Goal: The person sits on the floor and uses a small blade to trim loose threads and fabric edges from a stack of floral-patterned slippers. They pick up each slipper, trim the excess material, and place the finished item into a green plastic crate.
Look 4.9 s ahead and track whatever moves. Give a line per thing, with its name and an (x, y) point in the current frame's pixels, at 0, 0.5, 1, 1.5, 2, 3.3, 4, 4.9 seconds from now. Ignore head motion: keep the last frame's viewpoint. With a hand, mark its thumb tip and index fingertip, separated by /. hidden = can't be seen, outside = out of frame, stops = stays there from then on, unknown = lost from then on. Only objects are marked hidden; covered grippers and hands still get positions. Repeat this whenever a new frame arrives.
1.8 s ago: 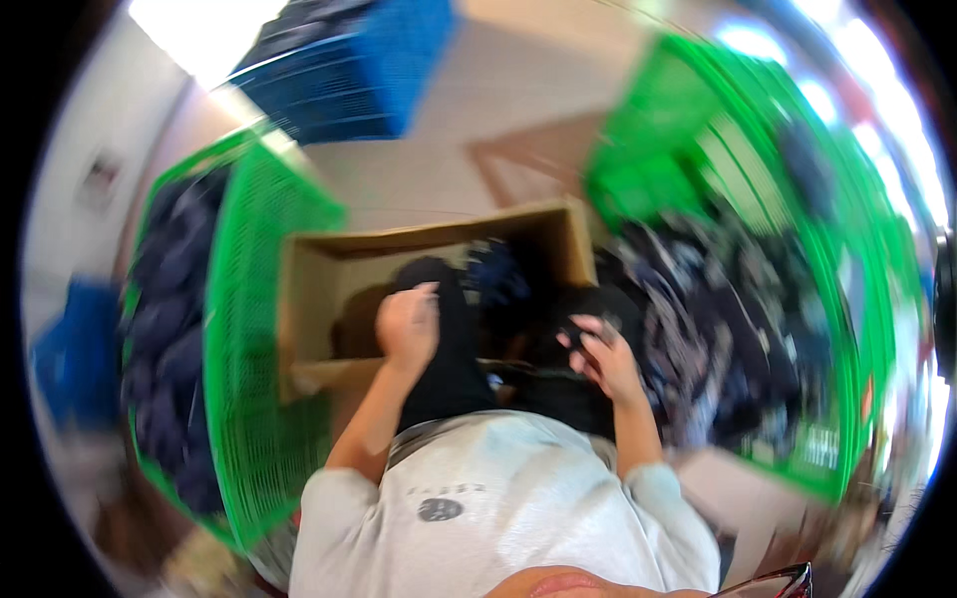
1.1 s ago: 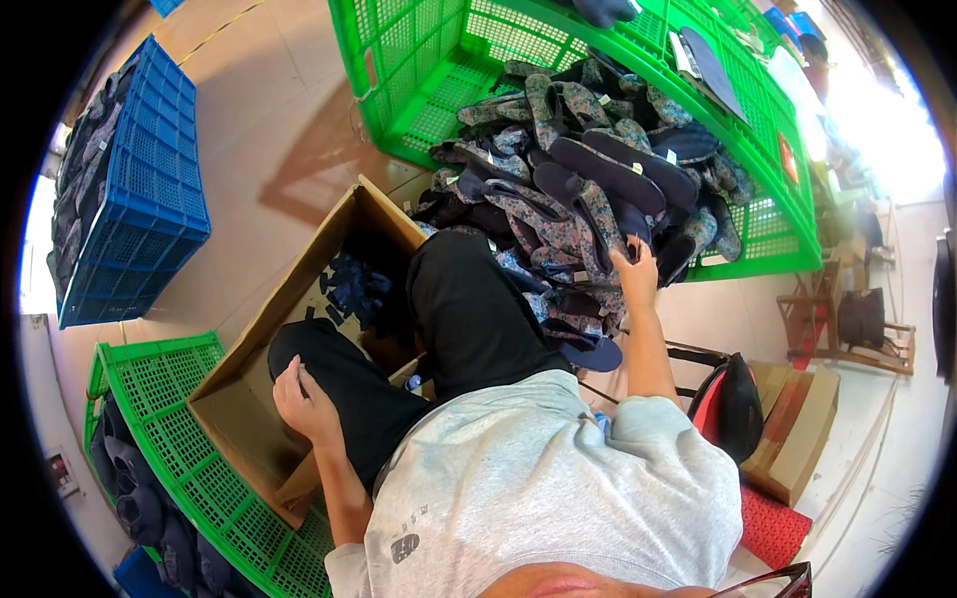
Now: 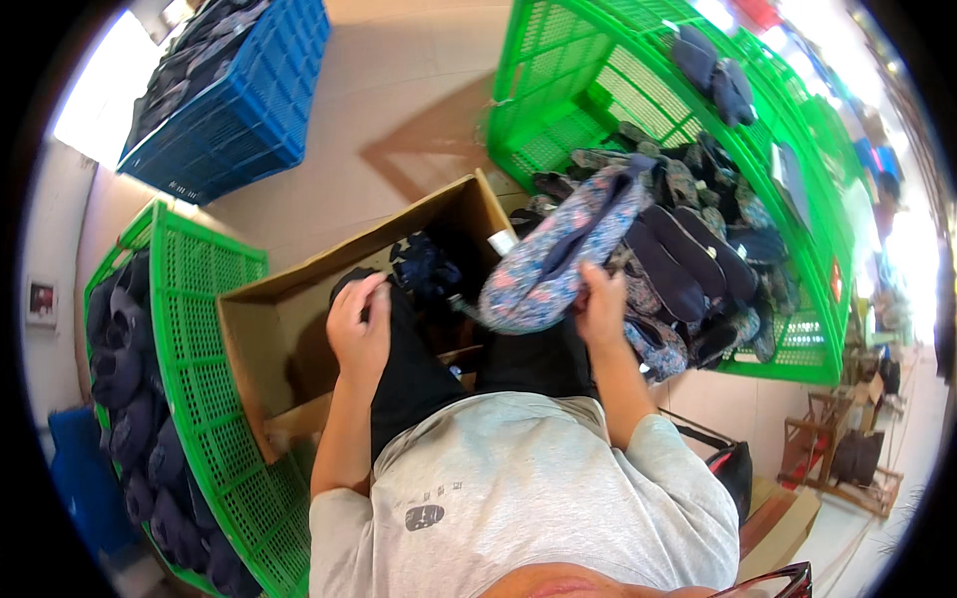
navy slipper with blue floral lining: (565, 248) (386, 365) (399, 401) stops
small black thread snips: (606, 280) (468, 341) (476, 323) (483, 321) (487, 316) (464, 343) stops
left hand: (381, 292)/(383, 280) (393, 349)/(397, 303) (402, 395)/(417, 359) (417, 364)/(438, 341) (451, 350)/(441, 349) (457, 324)/(456, 329) stops
right hand: (581, 265)/(588, 257) (450, 360)/(445, 355) (451, 336)/(456, 336) (456, 332)/(458, 329) (457, 325)/(465, 325) (462, 341)/(466, 351) (456, 335)/(460, 347) (456, 333)/(461, 345)

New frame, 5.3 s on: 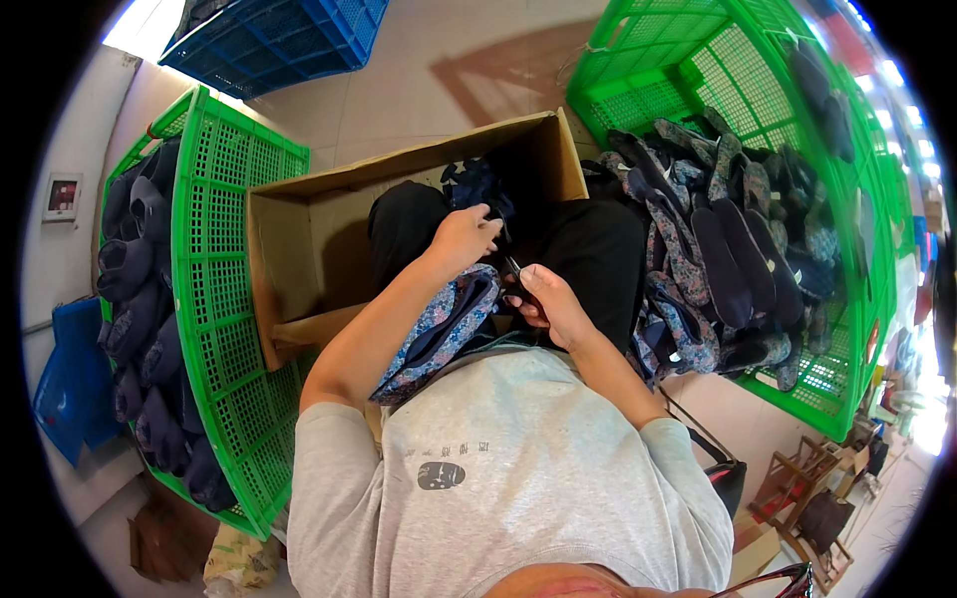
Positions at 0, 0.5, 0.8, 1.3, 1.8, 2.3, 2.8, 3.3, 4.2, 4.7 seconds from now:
navy slipper with blue floral lining: (438, 332) (438, 333) (446, 332) (475, 262) (476, 296) (463, 348) (473, 334) (418, 286) (445, 298) (409, 296)
small black thread snips: (517, 275) (519, 281) (509, 283) (522, 204) (525, 230) (485, 277) (479, 265) (486, 261) (523, 278) (513, 279)
left hand: (498, 221)/(497, 230) (468, 290)/(471, 266) (465, 299)/(470, 275) (473, 242)/(470, 235) (454, 261)/(470, 220) (452, 330)/(456, 321) (436, 304)/(466, 304) (349, 242)/(395, 226) (407, 292)/(407, 274) (485, 282)/(482, 277)
right hand: (521, 271)/(516, 281) (498, 291)/(502, 291) (480, 300)/(500, 287) (500, 223)/(511, 182) (514, 243)/(504, 223) (490, 321)/(479, 312) (468, 293)/(462, 293) (470, 269)/(459, 269) (494, 303)/(492, 280) (483, 305)/(485, 283)

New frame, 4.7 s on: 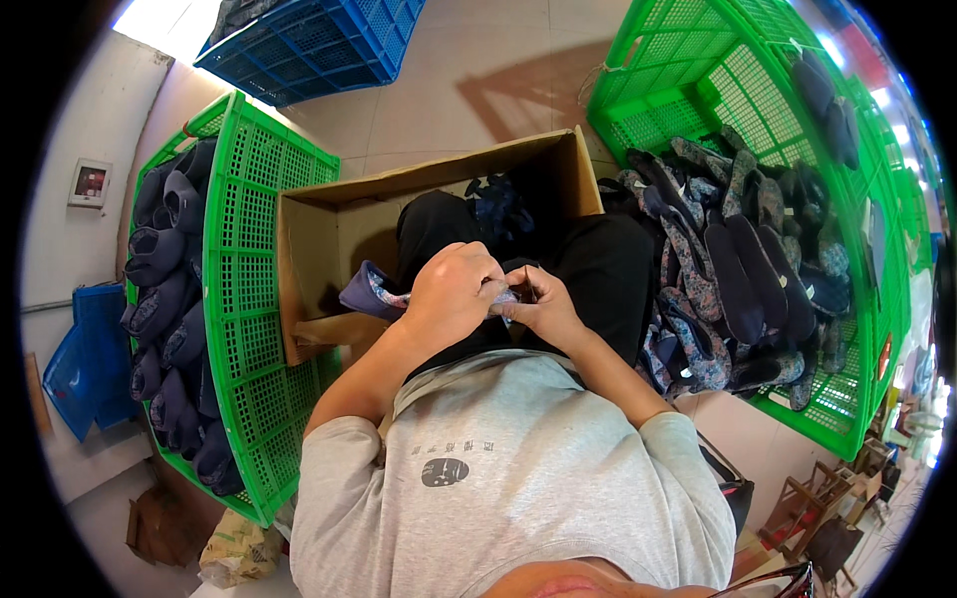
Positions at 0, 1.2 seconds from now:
navy slipper with blue floral lining: (426, 296) (454, 298)
small black thread snips: (525, 286) (555, 250)
left hand: (496, 285)/(494, 280) (447, 301)/(437, 281)
right hand: (495, 309)/(498, 288) (542, 249)/(534, 251)

